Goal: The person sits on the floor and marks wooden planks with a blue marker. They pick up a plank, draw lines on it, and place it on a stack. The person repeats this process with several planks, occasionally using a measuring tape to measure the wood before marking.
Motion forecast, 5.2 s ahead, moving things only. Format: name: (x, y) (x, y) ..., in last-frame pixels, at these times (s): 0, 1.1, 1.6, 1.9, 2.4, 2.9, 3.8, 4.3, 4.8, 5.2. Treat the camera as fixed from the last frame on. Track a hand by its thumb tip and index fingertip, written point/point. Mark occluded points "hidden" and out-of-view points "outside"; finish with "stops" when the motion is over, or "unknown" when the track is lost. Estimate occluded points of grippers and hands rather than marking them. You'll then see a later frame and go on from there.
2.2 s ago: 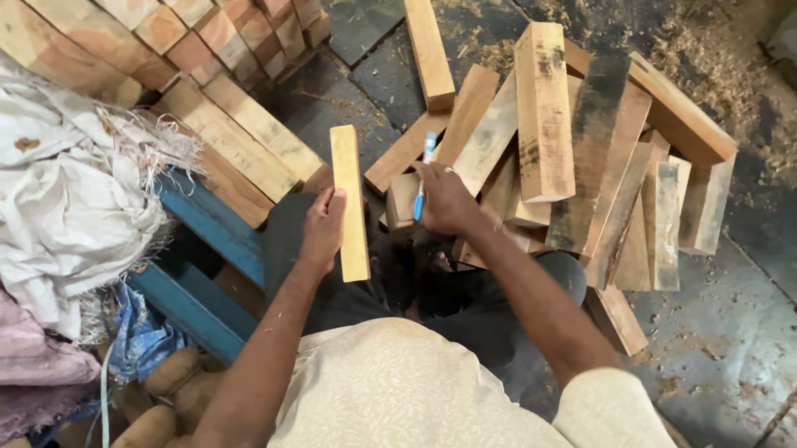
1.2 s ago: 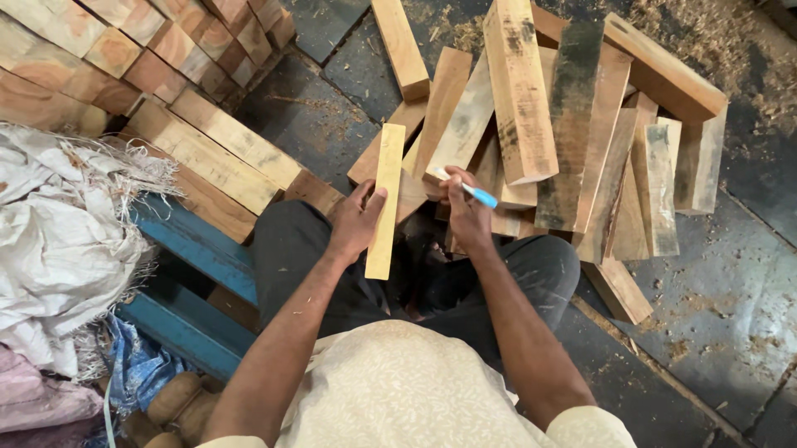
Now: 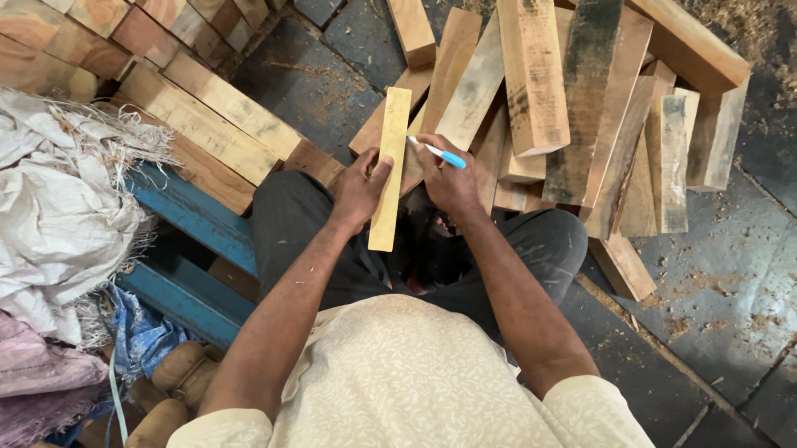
yellow wooden straightedge strip: (390, 169) (271, 202) (281, 186) (277, 183) (300, 181) (273, 198) (282, 191) (279, 190) (248, 187) (291, 176)
blue and white marker pen: (438, 153) (420, 188) (463, 175) (494, 166) (558, 147) (581, 62) (324, 103) (284, 63) (340, 48) (395, 124)
wooden block with black stains: (410, 167) (406, 160) (421, 116) (426, 137) (539, 102) (591, 72) stops
pale yellowish wooden block: (199, 122) (199, 122) (199, 122) (199, 122) (199, 122) (199, 122) (207, 99) (195, 89) (252, 147) (361, 193)
left hand: (389, 160)/(390, 155) (255, 192)/(271, 193) (263, 177)/(280, 166) (256, 176)/(273, 167) (285, 168)/(300, 164) (250, 197)/(269, 186) (257, 188)/(277, 180) (259, 189)/(276, 182) (230, 190)/(244, 179) (276, 176)/(292, 170)
right hand: (419, 147)/(420, 138) (384, 196)/(412, 178) (466, 73)/(430, 72) (474, 99)/(438, 96) (519, 136)/(563, 109) (519, 92)/(554, 79) (293, 121)/(317, 107) (282, 110)/(274, 57) (316, 129)/(323, 63) (379, 163)/(383, 121)

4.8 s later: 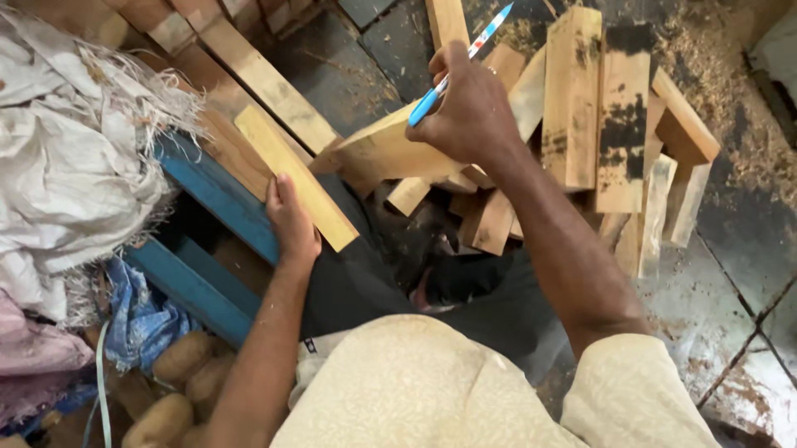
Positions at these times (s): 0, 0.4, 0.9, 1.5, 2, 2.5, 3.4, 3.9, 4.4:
yellow wooden straightedge strip: (296, 177) (351, 174) (426, 196) (445, 193) (449, 191) (450, 192) (447, 190) (441, 198) (394, 193)
blue and white marker pen: (458, 66) (461, 142) (493, 194) (510, 183) (512, 189) (504, 185) (476, 255) (504, 145) (471, 180)
pale yellowish wooden block: (392, 149) (447, 212) (476, 200) (507, 196) (509, 194) (510, 200) (504, 195) (497, 200) (468, 191)
left hand: (281, 177)/(292, 168) (338, 172)/(350, 168) (424, 187)/(426, 182) (450, 182)/(448, 175) (452, 181)/(449, 174) (455, 183)/(453, 175) (450, 183)/(446, 174) (443, 188)/(440, 178) (389, 181)/(397, 177)
right hand: (411, 136)/(435, 76) (436, 176)/(450, 138) (462, 199)/(478, 191) (521, 172)/(491, 169) (508, 173)/(492, 166) (495, 174)/(486, 170) (463, 245)/(463, 237) (488, 135)/(482, 130) (423, 214)/(469, 171)

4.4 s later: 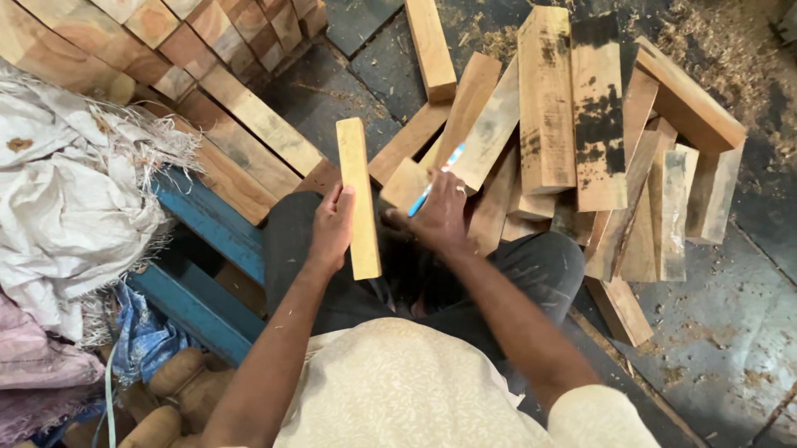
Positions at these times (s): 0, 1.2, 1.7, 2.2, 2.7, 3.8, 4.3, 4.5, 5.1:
yellow wooden straightedge strip: (359, 199) (409, 192) (409, 191) (410, 192) (409, 192) (319, 173) (387, 186) (406, 187) (410, 188)
blue and white marker pen: (436, 180) (464, 180) (460, 182) (444, 248) (465, 140) (443, 194) (436, 204) (436, 201) (471, 173)
pale yellowish wooden block: (406, 188) (434, 191) (432, 194) (434, 190) (432, 190) (432, 206) (423, 191) (426, 188) (434, 185)
left hand: (350, 188)/(362, 184) (410, 181)/(411, 173) (409, 182)/(409, 176) (410, 182)/(407, 173) (408, 181)/(408, 174) (305, 165)/(320, 161) (380, 176)/(390, 177) (401, 176)/(406, 172) (409, 178)/(406, 169)
right hand: (392, 217)/(433, 171) (455, 174)/(449, 165) (446, 176)/(446, 163) (431, 245)/(430, 240) (450, 139)/(447, 139) (408, 220)/(446, 177) (394, 213)/(421, 188) (395, 217)/(422, 188) (456, 165)/(451, 157)

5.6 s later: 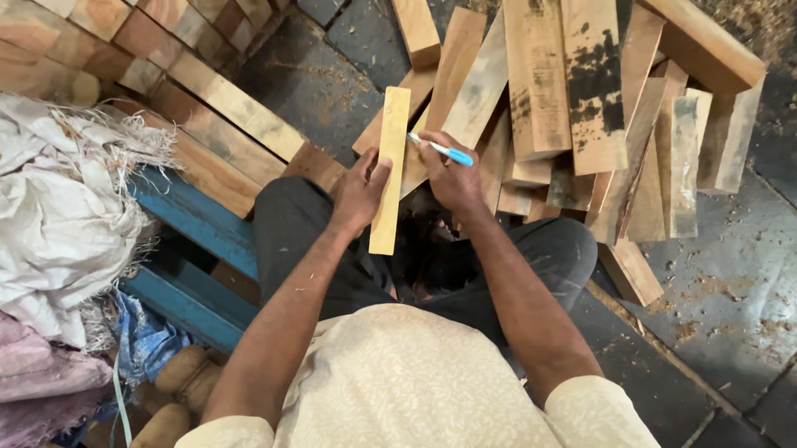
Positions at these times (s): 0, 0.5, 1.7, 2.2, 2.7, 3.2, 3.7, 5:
yellow wooden straightedge strip: (390, 171) (391, 171) (382, 164) (392, 166) (392, 164) (395, 163) (396, 164) (268, 156)
blue and white marker pen: (442, 149) (437, 194) (435, 178) (466, 179) (460, 163) (459, 162) (424, 230) (454, 181)
pale yellowish wooden block: (412, 168) (416, 165) (410, 167) (414, 171) (415, 172) (415, 173) (416, 170) (427, 185)
left hand: (388, 162)/(390, 153) (389, 161)/(390, 152) (380, 152)/(386, 144) (393, 154)/(394, 144) (396, 151)/(395, 142) (397, 153)/(393, 141) (397, 153)/(395, 142) (247, 146)/(265, 136)
right hand: (425, 146)/(422, 137) (417, 194)/(418, 190) (405, 195)/(431, 160) (444, 165)/(445, 154) (447, 155)/(442, 147) (444, 153)/(439, 147) (399, 226)/(397, 222) (425, 214)/(454, 165)

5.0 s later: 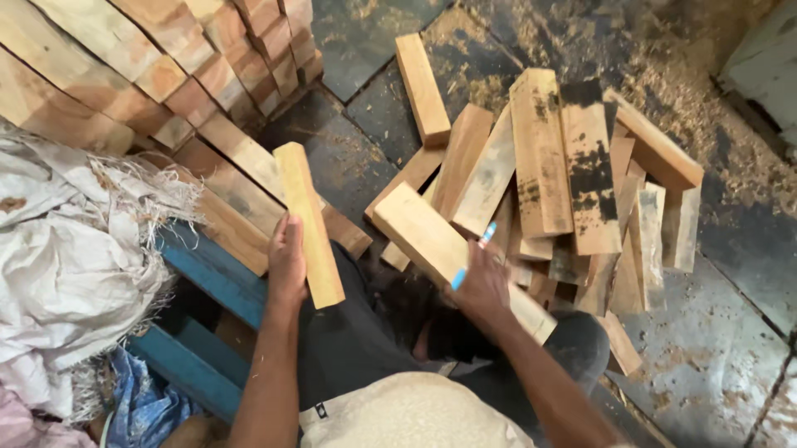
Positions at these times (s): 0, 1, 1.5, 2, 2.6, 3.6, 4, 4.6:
yellow wooden straightedge strip: (309, 225) (325, 263) (305, 266) (327, 267) (340, 262) (347, 257) (338, 261) (316, 243)
blue and white marker pen: (473, 256) (691, 185) (401, 155) (339, 200) (340, 196) (334, 186) (356, 140) (442, 210)
pale yellowish wooden block: (458, 261) (654, 188) (678, 245) stops
pale wooden block with grey smudge: (243, 156) (243, 156) (243, 156) (261, 163) (264, 163) (255, 161) (287, 151) (419, 242)
left hand: (294, 216)/(307, 207) (309, 255)/(320, 249) (286, 262)/(297, 253) (317, 267)/(322, 258) (330, 262)/(336, 253) (338, 256)/(345, 250) (320, 253)/(334, 251) (306, 243)/(320, 244)
right hand: (445, 286)/(472, 242) (691, 160)/(733, 154) (396, 164)/(394, 158) (325, 215)/(329, 218) (323, 229)/(340, 193) (319, 221)/(333, 183) (345, 182)/(362, 162) (435, 253)/(448, 227)

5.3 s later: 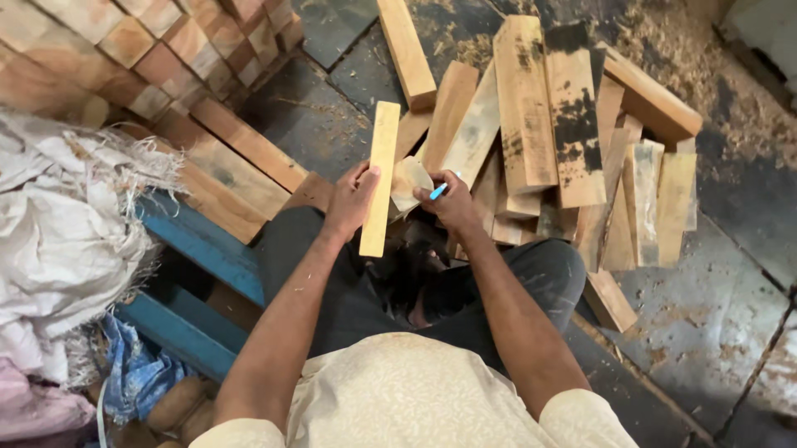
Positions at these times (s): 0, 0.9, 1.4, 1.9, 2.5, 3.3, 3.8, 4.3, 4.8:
yellow wooden straightedge strip: (380, 179) (401, 180) (398, 178) (401, 178) (401, 181) (403, 184) (401, 181) (402, 181) (395, 186)
blue and white marker pen: (442, 188) (448, 177) (490, 195) (479, 162) (459, 177) (452, 175) (452, 220) (442, 227) (433, 212)
pale wooden block with grey smudge: (410, 184) (444, 170) (449, 178) (456, 178) (451, 179) (442, 178) (442, 172) (443, 168) (452, 177)
left hand: (375, 172)/(381, 166) (404, 171)/(396, 160) (399, 169)/(399, 164) (403, 168)/(401, 166) (402, 171)/(397, 162) (406, 172)/(396, 161) (402, 171)/(397, 162) (403, 171)/(399, 163) (391, 176)/(394, 179)
right hand: (415, 191)/(422, 182) (419, 188)/(428, 176) (501, 182)/(477, 186) (465, 154)/(455, 150) (451, 167)/(441, 162) (438, 166)/(434, 159) (431, 219)/(428, 223) (419, 225)/(420, 227) (409, 219)/(428, 196)

